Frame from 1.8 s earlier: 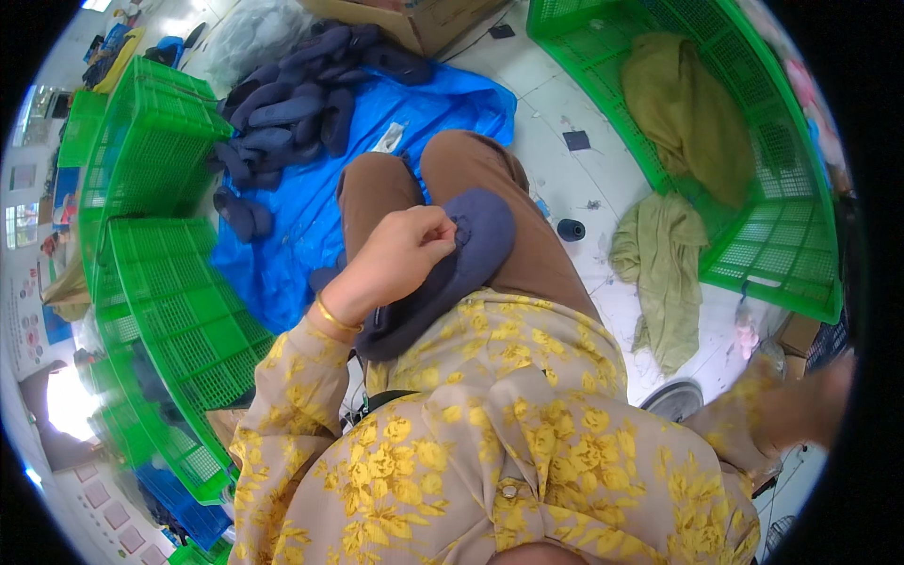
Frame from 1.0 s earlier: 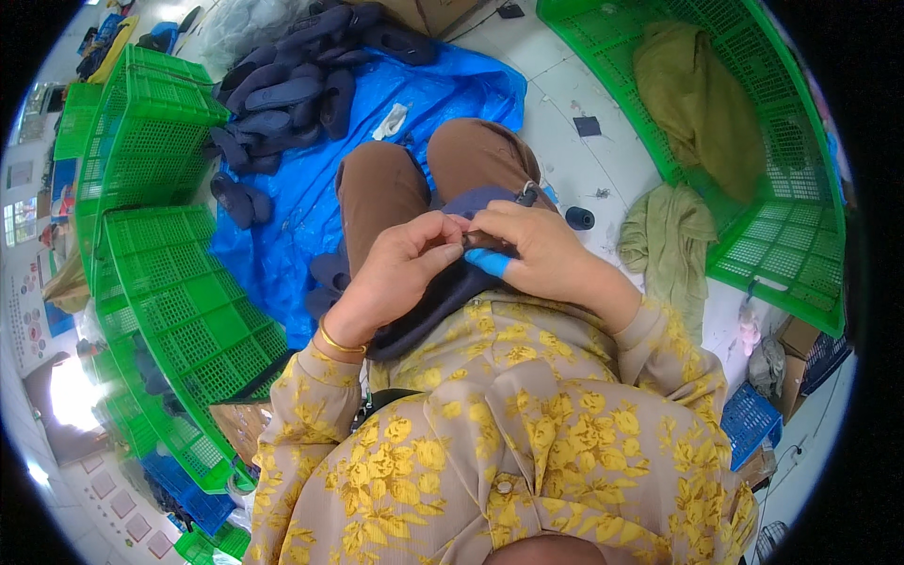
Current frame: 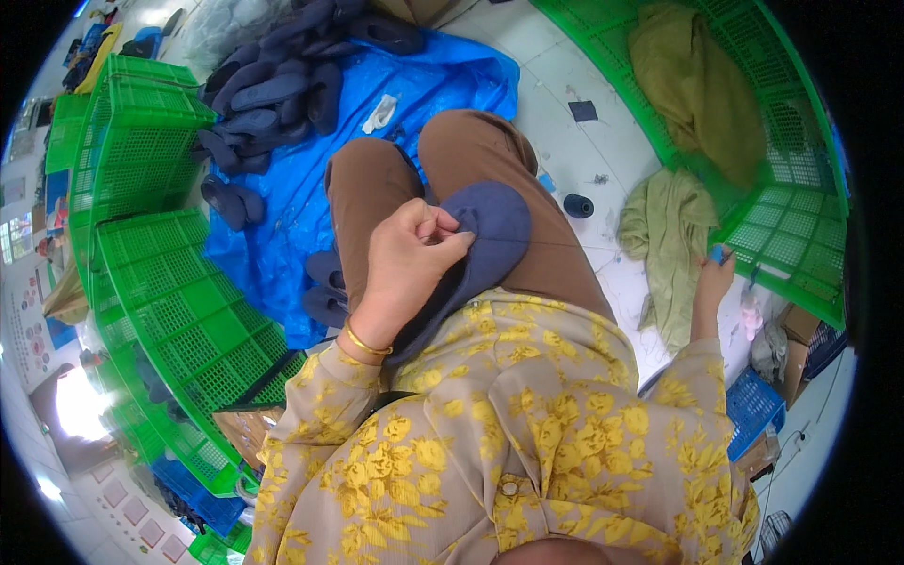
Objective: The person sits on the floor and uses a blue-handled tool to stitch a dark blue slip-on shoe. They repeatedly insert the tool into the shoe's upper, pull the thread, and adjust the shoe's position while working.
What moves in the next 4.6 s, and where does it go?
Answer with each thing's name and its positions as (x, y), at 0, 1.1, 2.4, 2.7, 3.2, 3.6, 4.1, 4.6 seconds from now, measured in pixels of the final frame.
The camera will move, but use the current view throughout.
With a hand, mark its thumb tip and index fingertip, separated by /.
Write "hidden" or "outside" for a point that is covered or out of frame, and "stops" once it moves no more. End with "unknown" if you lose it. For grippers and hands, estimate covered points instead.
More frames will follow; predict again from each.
dark blue slip-on shoe: (452, 271) (435, 252) (443, 250) (452, 248) (455, 245) (454, 245) (458, 256) (454, 257)
dark thread snips: (718, 256) (545, 296) (664, 182) (761, 236) (762, 241) (823, 273) (511, 246) (508, 236)
left hand: (463, 241)/(427, 243) (493, 272)/(478, 270) (460, 255)/(457, 249) (464, 249)/(459, 245) (469, 245)/(469, 239) (469, 242)/(474, 233) (457, 236)/(452, 238) (463, 243)/(457, 240)
right hand: (716, 249)/(717, 244) (519, 317)/(511, 301) (663, 165)/(654, 160) (769, 219)/(767, 227) (770, 228)/(768, 230) (822, 258)/(822, 250) (512, 266)/(512, 249) (510, 260)/(508, 244)

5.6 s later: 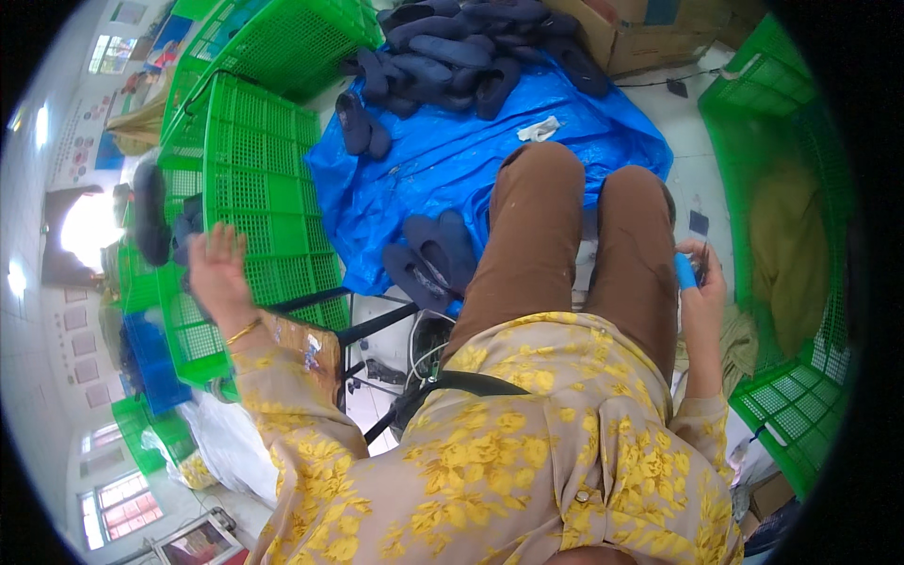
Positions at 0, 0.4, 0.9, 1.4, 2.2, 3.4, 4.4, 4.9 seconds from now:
dark blue slip-on shoe: (428, 249) (428, 249) (430, 241) (581, 250) stops
dark blue fabric bow: hidden hidden hidden hidden hidden (587, 323) (576, 323) (569, 338)
dark thread snips: (698, 266) (678, 275) (672, 272) (716, 279) (765, 278) (651, 334) (650, 343) (643, 358)
sewing needle with dark thread: hidden hidden hidden hidden hidden hidden (610, 331) (587, 341)
left hand: (202, 233)/(211, 224) (442, 256)/(444, 254) (446, 244)/(444, 243) (513, 275)/(527, 267) (265, 402)/(255, 400) (575, 336)/(590, 308) (564, 333)/(572, 312) (556, 343)/(561, 332)
right hand: (680, 258)/(679, 249) (669, 265)/(669, 255) (664, 265)/(664, 250) (696, 268)/(698, 261) (752, 273)/(754, 257) (626, 342)/(612, 311) (620, 347)/(625, 320) (625, 371)/(604, 338)

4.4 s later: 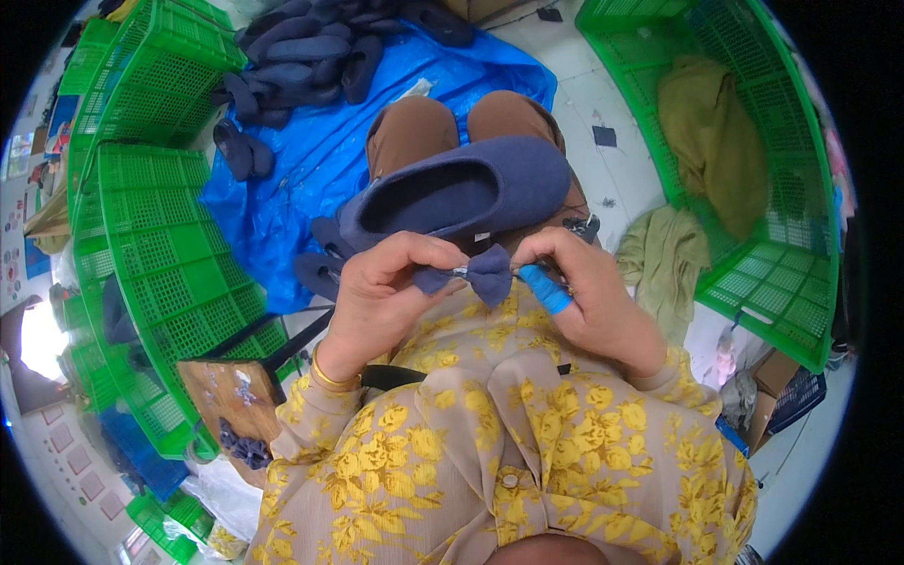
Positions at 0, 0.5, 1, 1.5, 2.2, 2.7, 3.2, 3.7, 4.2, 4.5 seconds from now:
dark blue fabric bow: (463, 274) (460, 292) (463, 302) (472, 324) (471, 327) (472, 327) (481, 315) (480, 298) (470, 299) (472, 302)
dark thread snips: (559, 268) (557, 287) (541, 315) (551, 295) (541, 305) (530, 307) (535, 294) (550, 270) (503, 300) (528, 306)
sewing needle with dark thread: (506, 270) (482, 290) (480, 301) (486, 320) (482, 323) hidden hidden hidden hidden hidden
left hand: (456, 288)/(452, 264) (450, 303)/(447, 290) (451, 309)/(449, 303) (459, 320)/(470, 315) (464, 329)/(470, 318) (460, 333)/(471, 317) (474, 319)/(478, 304) (467, 300)/(468, 290) (476, 305)/(481, 295) (486, 307)/(488, 298)
right hand: (526, 283)/(517, 252) (544, 307)/(498, 280) (538, 318)/(498, 295) (550, 324)/(499, 315) (544, 323)/(488, 314) (510, 331)/(485, 318) (530, 321)/(501, 306) (527, 287)/(510, 263) (508, 314)/(481, 292) (512, 310)/(491, 284)

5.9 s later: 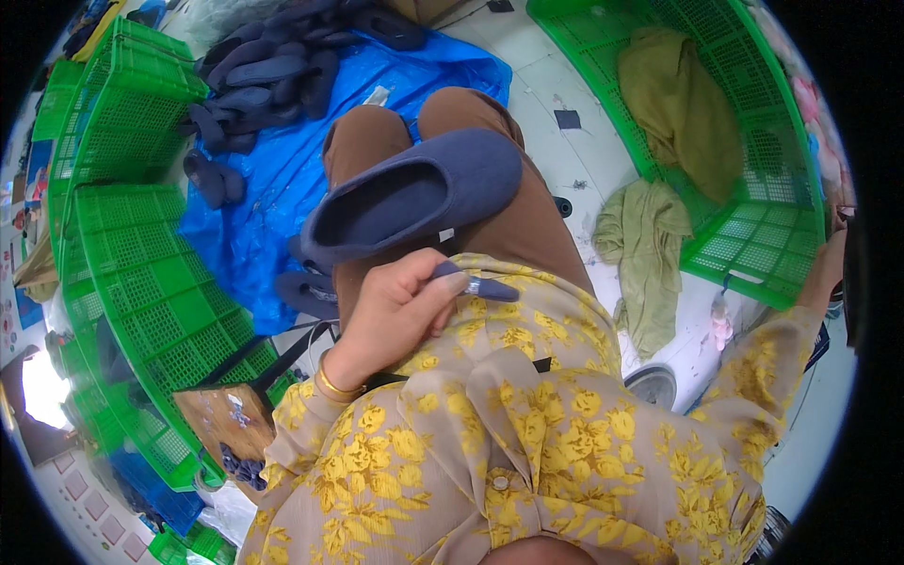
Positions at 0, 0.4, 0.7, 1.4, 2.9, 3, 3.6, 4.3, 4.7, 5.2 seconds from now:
dark blue fabric bow: (473, 285) (478, 258) (476, 194) (463, 200) (443, 218) (442, 218) (444, 217) stops
dark thread snips: hidden (541, 275) (539, 201) (521, 210) (516, 239) (515, 239) (508, 235) (507, 233) (494, 210) (591, 138)
sewing needle with dark thread: hidden hidden hidden hidden (459, 219) (458, 219) (457, 216) (461, 222) (452, 198) (574, 107)
left hand: (459, 276)/(455, 293) (462, 251)/(457, 267) (422, 195)/(429, 199) (438, 210)/(445, 209) (439, 218)/(442, 215) (439, 219)/(442, 214) (438, 219)/(444, 208) (446, 222)/(453, 203) (453, 225)/(465, 217) (451, 218)/(452, 220)

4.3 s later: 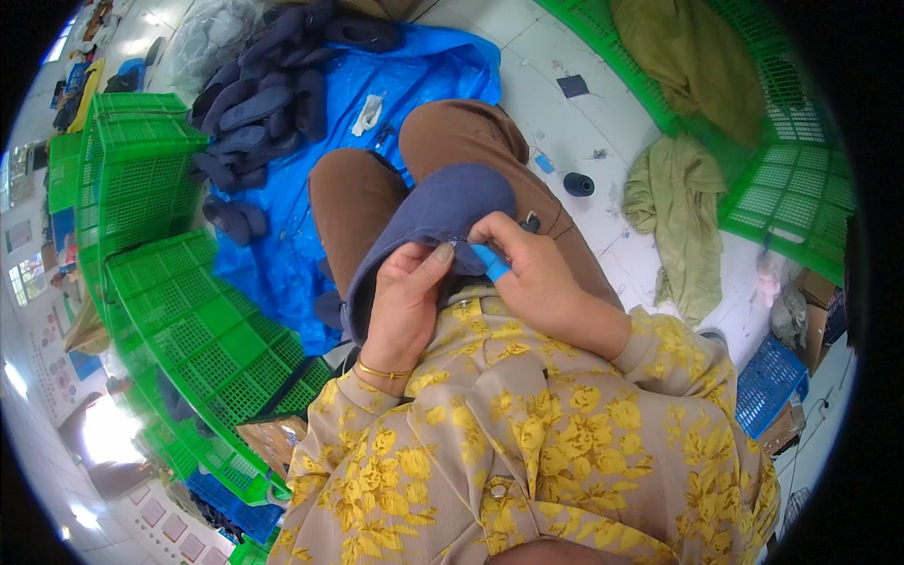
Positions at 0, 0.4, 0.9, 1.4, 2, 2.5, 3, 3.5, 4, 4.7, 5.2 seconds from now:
dark thread snips: (514, 243) (494, 224) (578, 134) (732, 104) (573, 209) (703, 212) (688, 221) (739, 202) (705, 195) (484, 241) (698, 85)
sewing needle with dark thread: (465, 240) (448, 220) (551, 101) (692, 84) (529, 212) (672, 211) (674, 202) (702, 178) (679, 179) (441, 240) (662, 47)
left hand: (447, 247)/(453, 222) (454, 249)/(466, 236) (449, 243)/(452, 244) (455, 248)/(460, 248) (438, 249)/(444, 245) (435, 247)/(436, 254) (442, 249)/(447, 260) (435, 253)/(436, 259) (428, 249)/(425, 265) (445, 251)/(455, 246) (446, 249)/(462, 239)
right hand: (497, 261)/(480, 236) (474, 233)/(462, 214) (573, 107)/(558, 94) (704, 99)/(685, 76) (539, 213)/(540, 200) (675, 215)/(682, 186) (681, 197)/(682, 202) (705, 183)/(706, 180) (689, 181)/(687, 188) (485, 246)/(463, 228) (692, 66)/(663, 41)

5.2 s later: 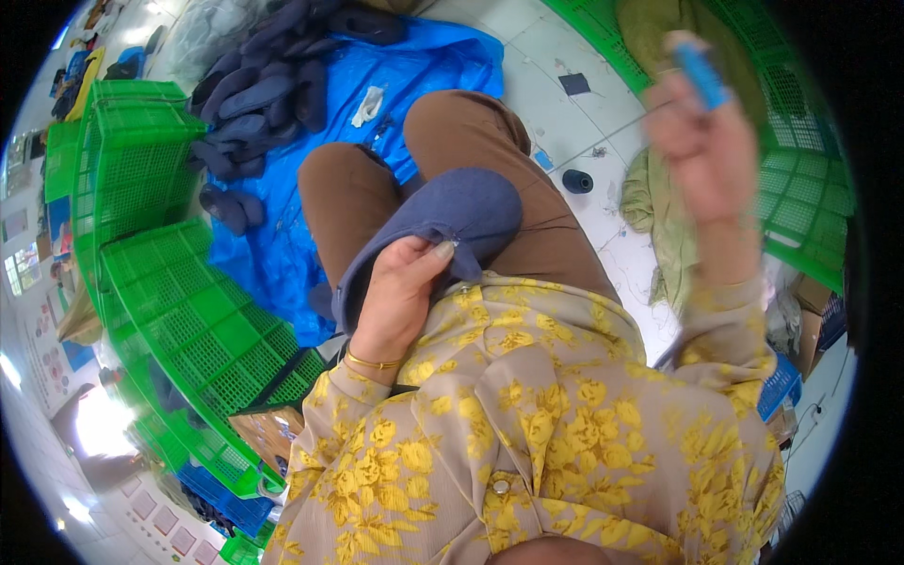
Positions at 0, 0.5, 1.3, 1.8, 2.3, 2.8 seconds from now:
dark blue fabric bow: (451, 244) (457, 247) (456, 249) (458, 251) (475, 246) (475, 245)
dark thread snips: (706, 88) (637, 160) (514, 271) (500, 276) (497, 272) (504, 247)
sewing needle with dark thread: (672, 48) (596, 122) (466, 246) (465, 246) (476, 240) hidden
left hand: (448, 240)/(464, 230) (454, 251)/(467, 233) (448, 249)/(460, 234) (452, 252)/(459, 238) (464, 256)/(462, 252) (464, 251)/(468, 247)

